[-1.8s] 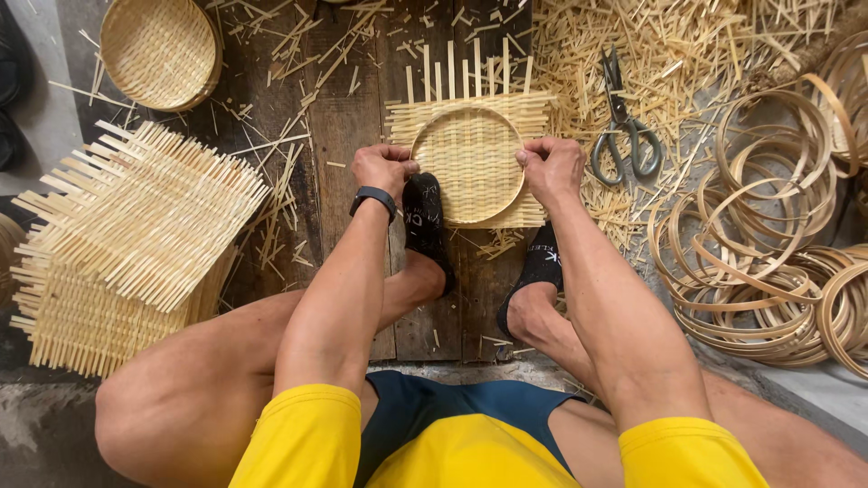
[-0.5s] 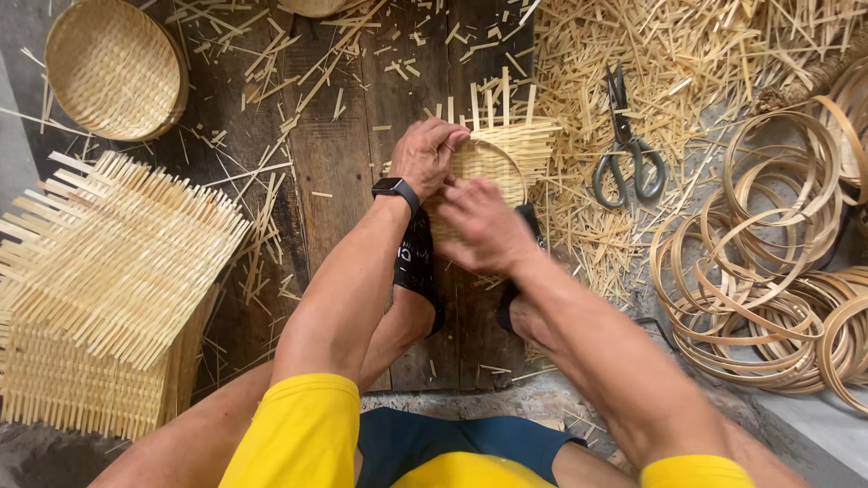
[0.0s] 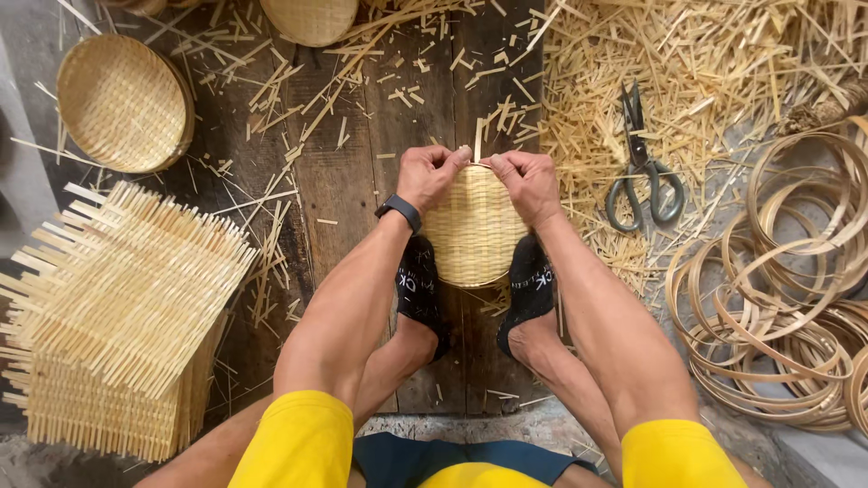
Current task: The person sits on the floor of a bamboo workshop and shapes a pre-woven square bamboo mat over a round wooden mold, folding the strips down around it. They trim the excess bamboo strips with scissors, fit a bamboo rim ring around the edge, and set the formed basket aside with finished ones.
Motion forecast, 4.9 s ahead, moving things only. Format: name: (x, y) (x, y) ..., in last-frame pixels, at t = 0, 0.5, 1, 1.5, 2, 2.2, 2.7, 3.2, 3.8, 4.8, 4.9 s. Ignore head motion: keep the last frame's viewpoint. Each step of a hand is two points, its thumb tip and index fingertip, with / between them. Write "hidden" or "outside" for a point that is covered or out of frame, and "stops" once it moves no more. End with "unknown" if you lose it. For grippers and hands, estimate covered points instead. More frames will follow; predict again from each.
woven bamboo mat (basket body): (473, 224) (506, 179) (478, 202) (481, 208) (473, 212) (477, 209) (484, 216) (478, 224) (472, 222) (464, 224) (464, 225)
large metal scissors: (640, 165) (640, 165) (628, 152) (654, 228) (549, 236) (583, 226) (574, 211) (559, 198) (546, 193) (550, 198) (541, 194)
round wooden mold: hidden hidden (477, 207) (478, 210) (473, 213) (475, 210) (483, 218) (478, 223) (474, 221) (467, 223) (467, 225)
left hand: (466, 151)/(461, 164) (493, 200)/(483, 191) (489, 225)/(456, 177) (505, 246)/(519, 185) (501, 241)/(476, 180) (500, 243)/(477, 180) (502, 257)/(500, 193) (471, 265)/(502, 204) (490, 251)/(485, 197) (477, 262)/(489, 196) (475, 264)/(496, 199)
right hand: (492, 161)/(484, 167) (745, 195)/(750, 203) (611, 198)/(642, 176) (619, 238)/(617, 246) (533, 245)/(539, 266) (563, 246)/(580, 253) (587, 218)/(606, 214) (569, 214)/(593, 199) (575, 198)/(585, 193) (564, 202)/(586, 193) (555, 207)/(580, 190)

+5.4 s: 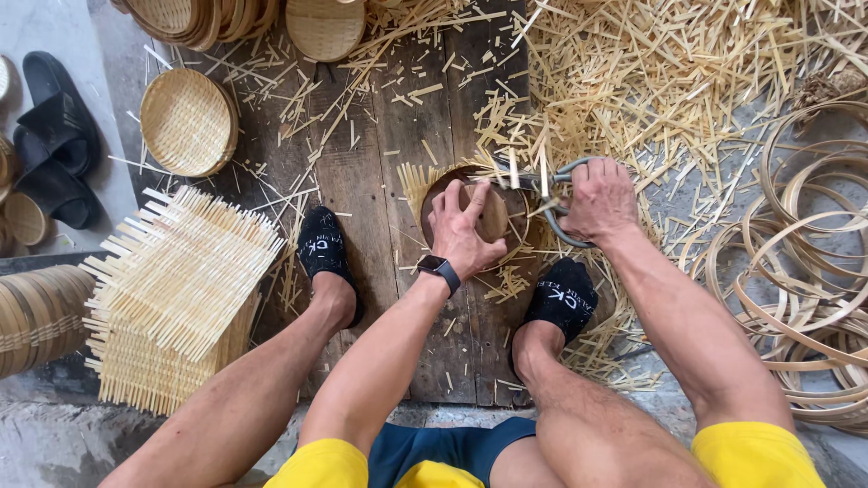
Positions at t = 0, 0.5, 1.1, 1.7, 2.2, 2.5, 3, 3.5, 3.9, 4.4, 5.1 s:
woven bamboo mat (basket body): (471, 217) (469, 217) (470, 219) (472, 216) (472, 222) (473, 222) (492, 234) (490, 233) (491, 234) (489, 221) (490, 188)
large metal scissors: (549, 192) (553, 201) (559, 197) (544, 185) (550, 188) (617, 154) (644, 149) stops
round wooden mold: (475, 217) (470, 217) (471, 219) (473, 218) (473, 223) (474, 223) (495, 237) (495, 235) (492, 234) (493, 222) (497, 214)
left hand: (500, 248)/(488, 181) (500, 251)/(491, 187) (481, 263)/(509, 210) (501, 253)/(495, 189) (478, 270)/(509, 215) (492, 269)/(503, 206) (492, 182)/(483, 182) (441, 190)/(436, 195) (443, 216)/(430, 212) (474, 260)/(473, 258) (461, 209)/(464, 183)
right hand: (571, 196)/(588, 182) (567, 208)/(586, 197) (581, 195)/(598, 186) (560, 202)/(588, 180) (567, 194)/(587, 180) (611, 185)/(642, 186) (528, 222)/(534, 214) (533, 243)/(543, 235) (534, 241)/(539, 238) (523, 253)/(524, 252) (500, 229)/(521, 194)

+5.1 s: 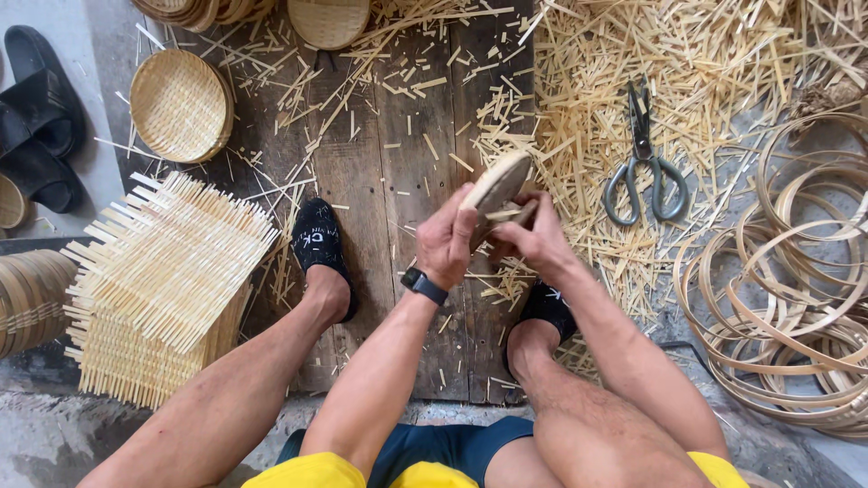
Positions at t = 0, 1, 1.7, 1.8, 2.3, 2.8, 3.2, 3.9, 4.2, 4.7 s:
woven bamboo mat (basket body): (494, 187) (280, 81) (163, 85) (162, 85) (164, 102) stops
round wooden mold: (503, 214) (451, 201) (421, 201) (420, 192) (420, 192) (420, 192) hidden hidden hidden hidden
woven bamboo mat (basket body): (176, 260) (176, 260) (176, 260) (176, 260) (164, 228) (153, 135) (463, 194) (454, 207) (460, 200) (460, 200)
bamboo rim ring: hidden hidden hidden hidden hidden hidden hidden hidden (834, 244) (593, 217)
left hand: (462, 207)/(464, 181) (315, 151)/(322, 135) (228, 141)/(231, 130) (230, 138)/(229, 130) (257, 263)/(224, 251) (178, 163)/(187, 186) (484, 274)/(491, 242) (394, 210)/(381, 194) (356, 182)/(324, 172) (494, 145)/(512, 136)
right hand: (499, 228)/(520, 194) (522, 222)/(517, 204) (576, 223)/(545, 236) (564, 227)/(544, 235) (515, 228)/(506, 240) (560, 209)/(535, 213) (513, 202)/(521, 185) (525, 211)/(556, 190) (748, 255)/(786, 267) (699, 267)/(678, 255)

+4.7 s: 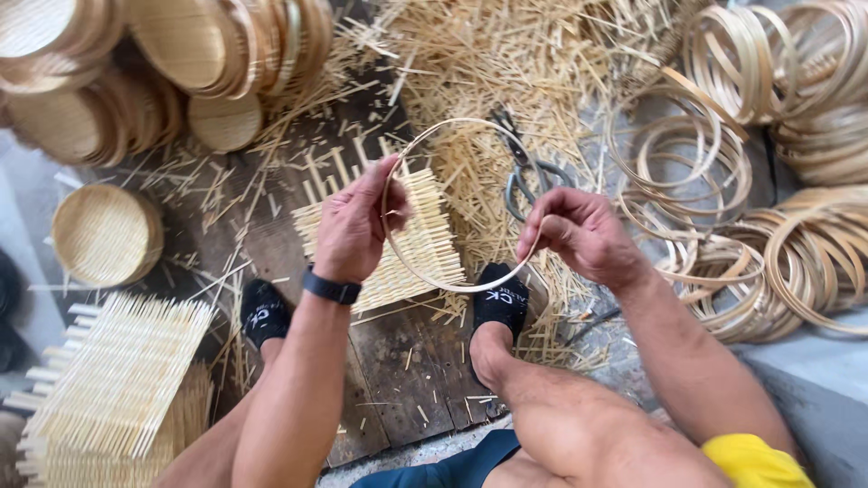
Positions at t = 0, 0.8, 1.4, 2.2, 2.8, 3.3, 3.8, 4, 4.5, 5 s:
bamboo rim ring: (464, 205) (447, 294) (389, 242) (373, 236) (324, 180) (365, 203) (389, 226) stops
left hand: (372, 174)/(386, 164) (329, 184)/(370, 239) (321, 182)/(321, 211) (306, 165)/(305, 200) (237, 177)/(251, 206) (297, 212)/(298, 211) (342, 241)/(334, 236) (342, 243)/(335, 240) (343, 241)/(339, 237) (343, 237)/(337, 232)
right hand: (547, 215)/(535, 213) (364, 235)/(375, 229) (415, 151)/(416, 186) (427, 152)/(463, 196) (429, 174)/(425, 211) (421, 186)/(424, 184) (439, 211)/(439, 205) (438, 211)/(439, 204) (441, 208)/(441, 204) (439, 204)/(444, 198)

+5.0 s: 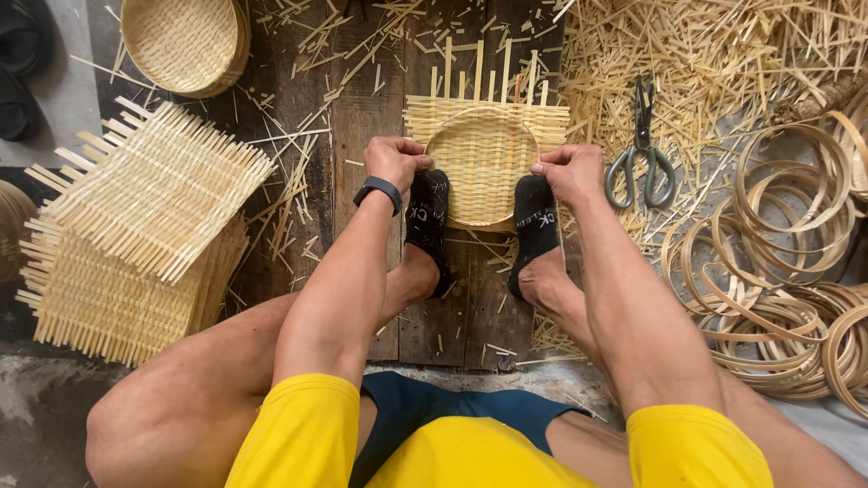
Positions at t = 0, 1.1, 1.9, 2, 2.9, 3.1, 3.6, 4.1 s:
large metal scissors: (642, 149) (642, 149) (642, 149) (642, 149) (644, 253) (616, 228) (644, 153) (617, 189)
woven bamboo mat (basket body): (484, 160) (486, 169) (529, 138) (511, 163) (497, 174) (496, 172) (503, 158) (505, 171)
left hand: (427, 157)/(422, 149) (480, 120)/(479, 120) (505, 154)/(492, 144) (489, 199)/(490, 184) (500, 201)/(502, 149) (503, 208)/(485, 148) (508, 200)/(510, 134) (519, 201)/(506, 143)
right hand: (537, 163)/(543, 159) (498, 126)/(496, 124) (737, 180)/(735, 186) (675, 204)/(671, 199) (642, 279)/(649, 272) (610, 247)/(611, 241) (610, 185)/(638, 200) (578, 206)/(575, 221)

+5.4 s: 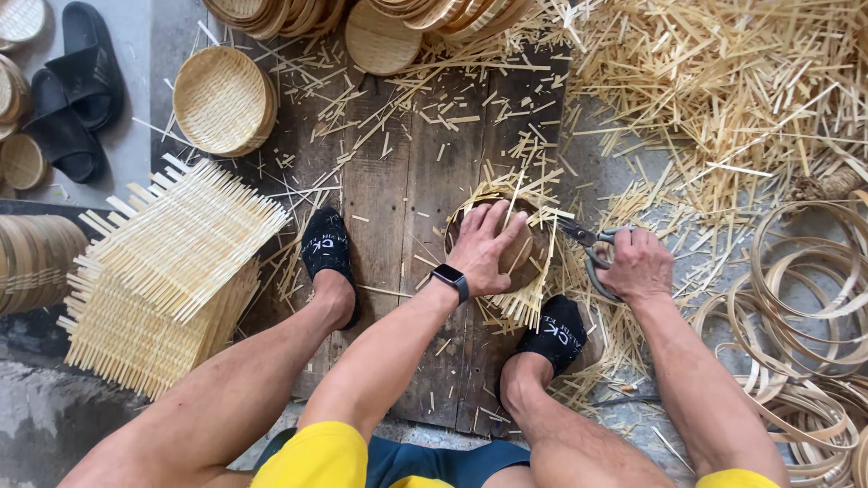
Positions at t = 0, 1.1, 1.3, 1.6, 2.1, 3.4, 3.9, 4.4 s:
large metal scissors: (591, 243) (570, 238) (559, 230) (569, 237) (568, 229) (562, 232) stops
round wooden mold: (498, 244) (483, 242) (485, 244) (480, 243) (487, 247) (493, 247) (493, 253) (491, 258)
woven bamboo mat (basket body): (500, 245) (480, 243) (481, 244) (476, 242) (483, 243) (494, 244) (493, 252) (491, 258)
left hand: (502, 274)/(522, 213) (500, 279)/(508, 217) (493, 289)/(516, 228) (512, 277)/(485, 208) (482, 292)/(520, 237) (507, 286)/(518, 223) (488, 294)/(526, 244) (482, 295)/(526, 262)
right hand: (601, 251)/(624, 242) (592, 239)/(605, 238) (574, 248)/(604, 240) (580, 248)/(609, 237) (580, 246)/(606, 234) (583, 248)/(606, 239) (586, 243)/(601, 241) (585, 255)/(604, 240)

